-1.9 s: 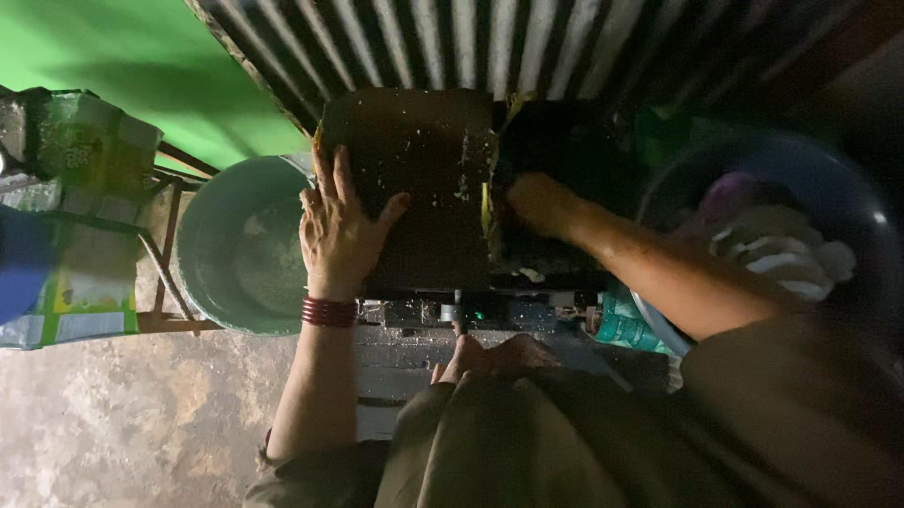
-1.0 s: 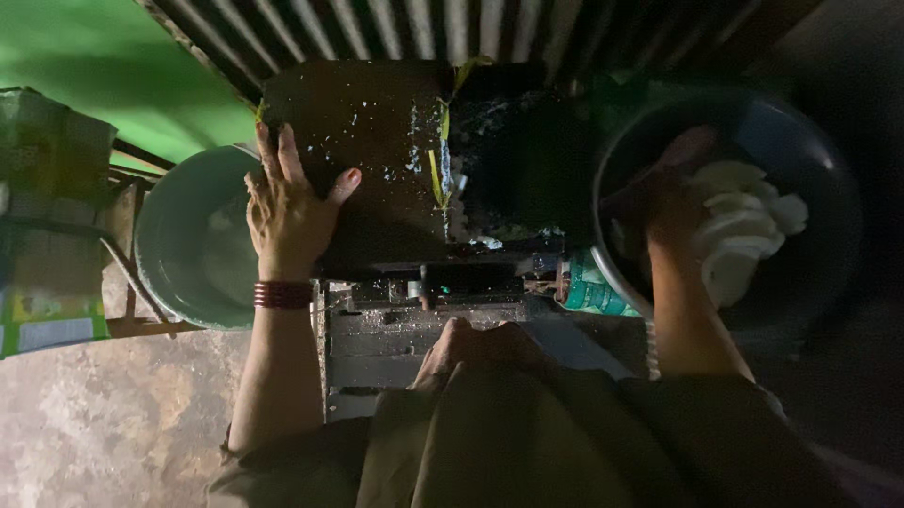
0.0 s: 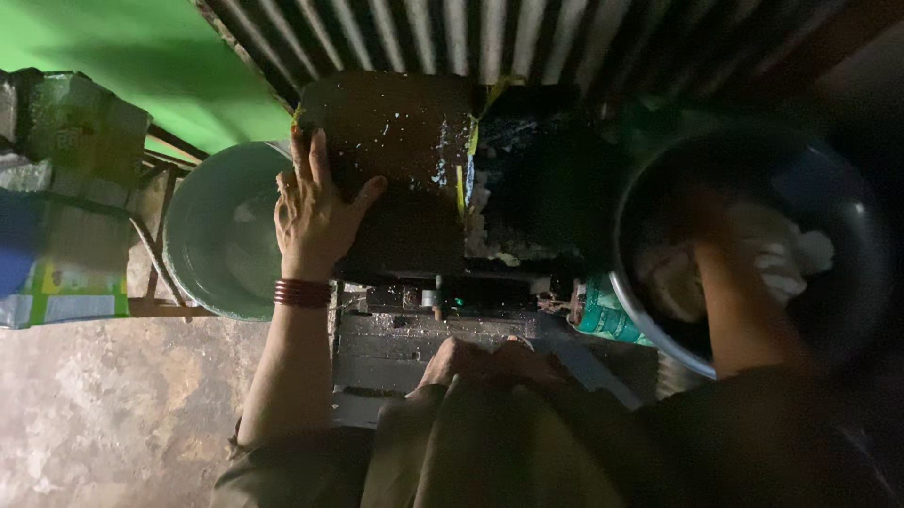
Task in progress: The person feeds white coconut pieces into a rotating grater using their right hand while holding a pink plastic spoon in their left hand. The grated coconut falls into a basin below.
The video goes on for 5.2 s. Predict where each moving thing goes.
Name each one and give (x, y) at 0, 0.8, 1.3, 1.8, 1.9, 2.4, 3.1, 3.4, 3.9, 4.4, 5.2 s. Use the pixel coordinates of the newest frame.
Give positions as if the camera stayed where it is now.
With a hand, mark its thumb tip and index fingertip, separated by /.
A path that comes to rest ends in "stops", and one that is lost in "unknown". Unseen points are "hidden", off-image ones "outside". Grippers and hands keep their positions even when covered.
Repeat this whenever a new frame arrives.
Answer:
coconut chunk: hidden (513, 189) (501, 202) (501, 198) (496, 197) (492, 195) (495, 196) (492, 198) (492, 184) hidden hidden
right hand: (672, 175)/(680, 180) (542, 199)/(532, 182) (528, 196)/(518, 179) (528, 199)/(518, 185) (522, 195)/(512, 182) (500, 190)/(498, 187) (512, 206)/(515, 207) (508, 211)/(509, 212) (506, 192)/(499, 182) (650, 230)/(648, 228) (608, 167)/(602, 152)

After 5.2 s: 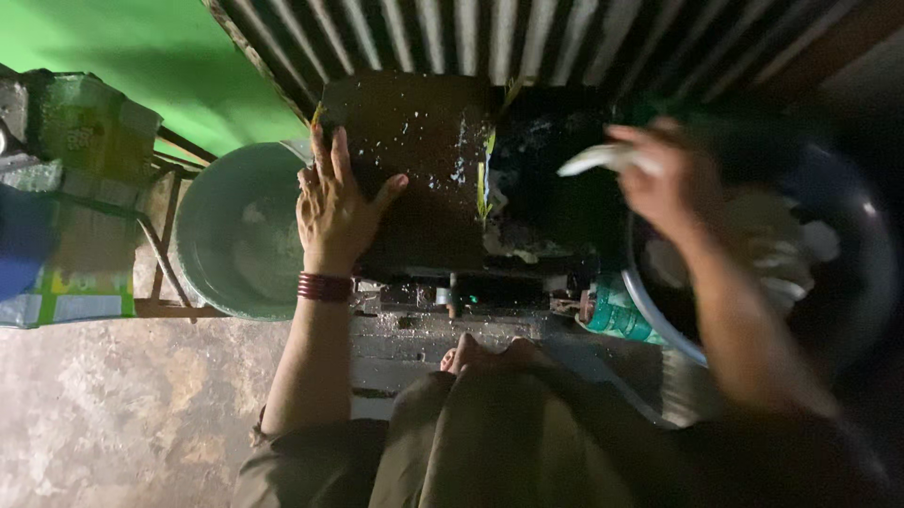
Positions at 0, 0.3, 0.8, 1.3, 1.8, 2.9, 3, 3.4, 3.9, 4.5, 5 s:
curved white coconut slice: (605, 158) (510, 175) (501, 180) (505, 178) (504, 180) (503, 187) (506, 191) (504, 197) (500, 199) hidden hidden
right hand: (626, 166)/(620, 150) (524, 184)/(516, 160) (516, 190)/(507, 162) (533, 196)/(526, 178) (535, 196)/(527, 178) (529, 185)/(525, 172) (531, 185)/(528, 174) (529, 193)/(527, 196) (519, 207)/(519, 209) (629, 170)/(635, 164) (655, 232)/(670, 215)

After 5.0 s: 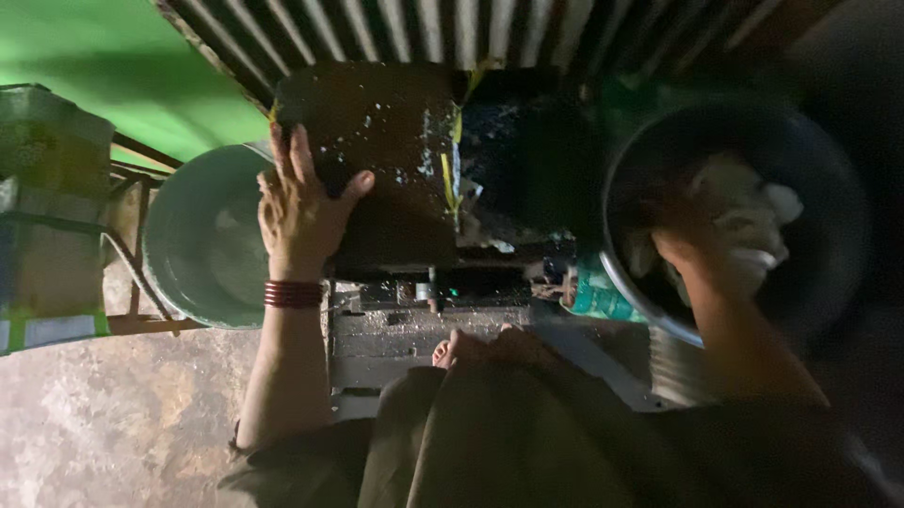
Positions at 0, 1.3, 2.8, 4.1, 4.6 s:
large white coconut piece: (643, 248) (491, 161) (479, 163) stops
right hand: (636, 213)/(650, 195) (496, 155)/(493, 111) (507, 167)/(483, 140) (502, 178)/(502, 163) (498, 178)/(494, 157)

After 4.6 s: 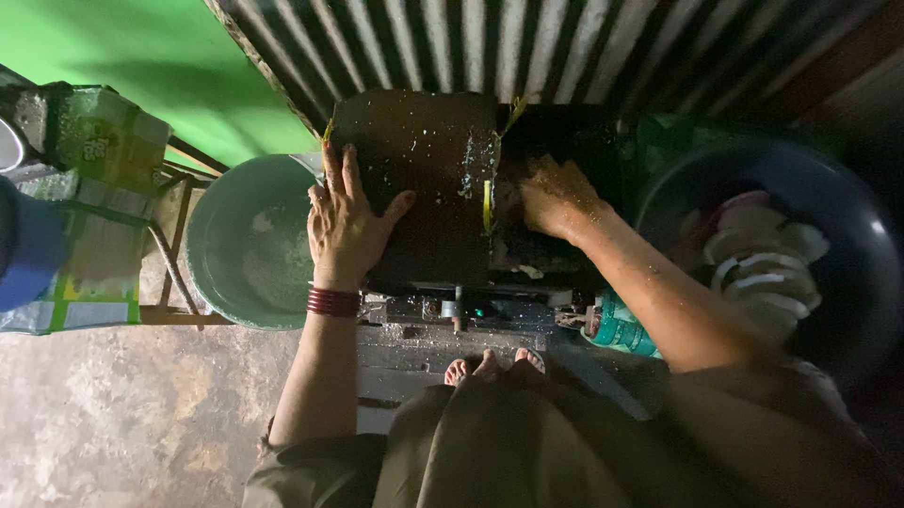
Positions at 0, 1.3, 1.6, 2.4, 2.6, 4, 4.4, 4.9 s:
right hand: (530, 208)/(527, 187) (533, 193)/(533, 194) (536, 203)/(535, 197) (534, 205)/(529, 199) (530, 208)/(523, 194) (522, 224)/(528, 208) (526, 225)/(522, 212) (526, 225)/(520, 216)

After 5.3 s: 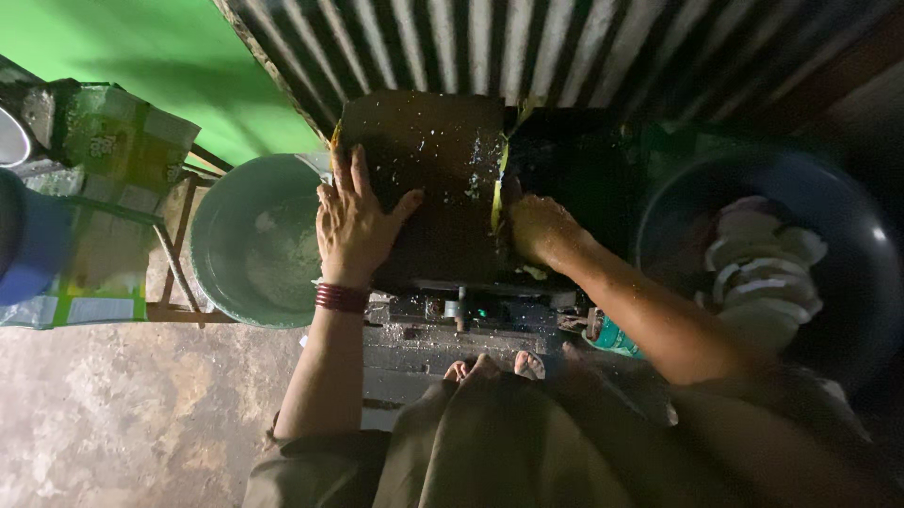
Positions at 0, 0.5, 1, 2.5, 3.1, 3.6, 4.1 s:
right hand: (521, 227)/(521, 226) (558, 222)/(535, 194) (539, 228)/(524, 199) (527, 217)/(531, 191) (526, 205)/(525, 186) (542, 204)/(539, 182) (525, 214)/(523, 189)

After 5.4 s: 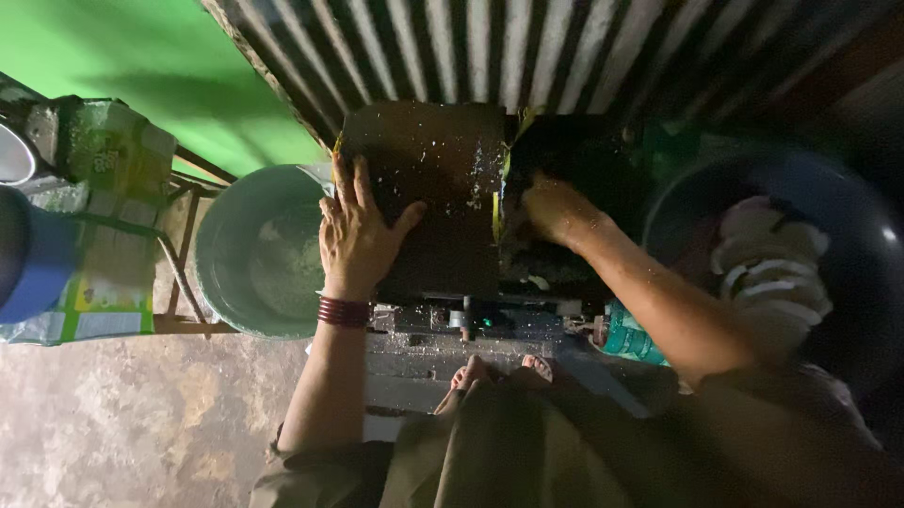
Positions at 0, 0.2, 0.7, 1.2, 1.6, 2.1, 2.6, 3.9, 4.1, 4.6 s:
right hand: (540, 216)/(535, 210) (541, 211)/(540, 210) (527, 216)/(539, 203) (530, 215)/(538, 207) (532, 217)/(532, 210) (535, 218)/(540, 213) (527, 218)/(535, 209) (518, 219)/(533, 217) (517, 221)/(530, 214) (527, 206)/(528, 190)

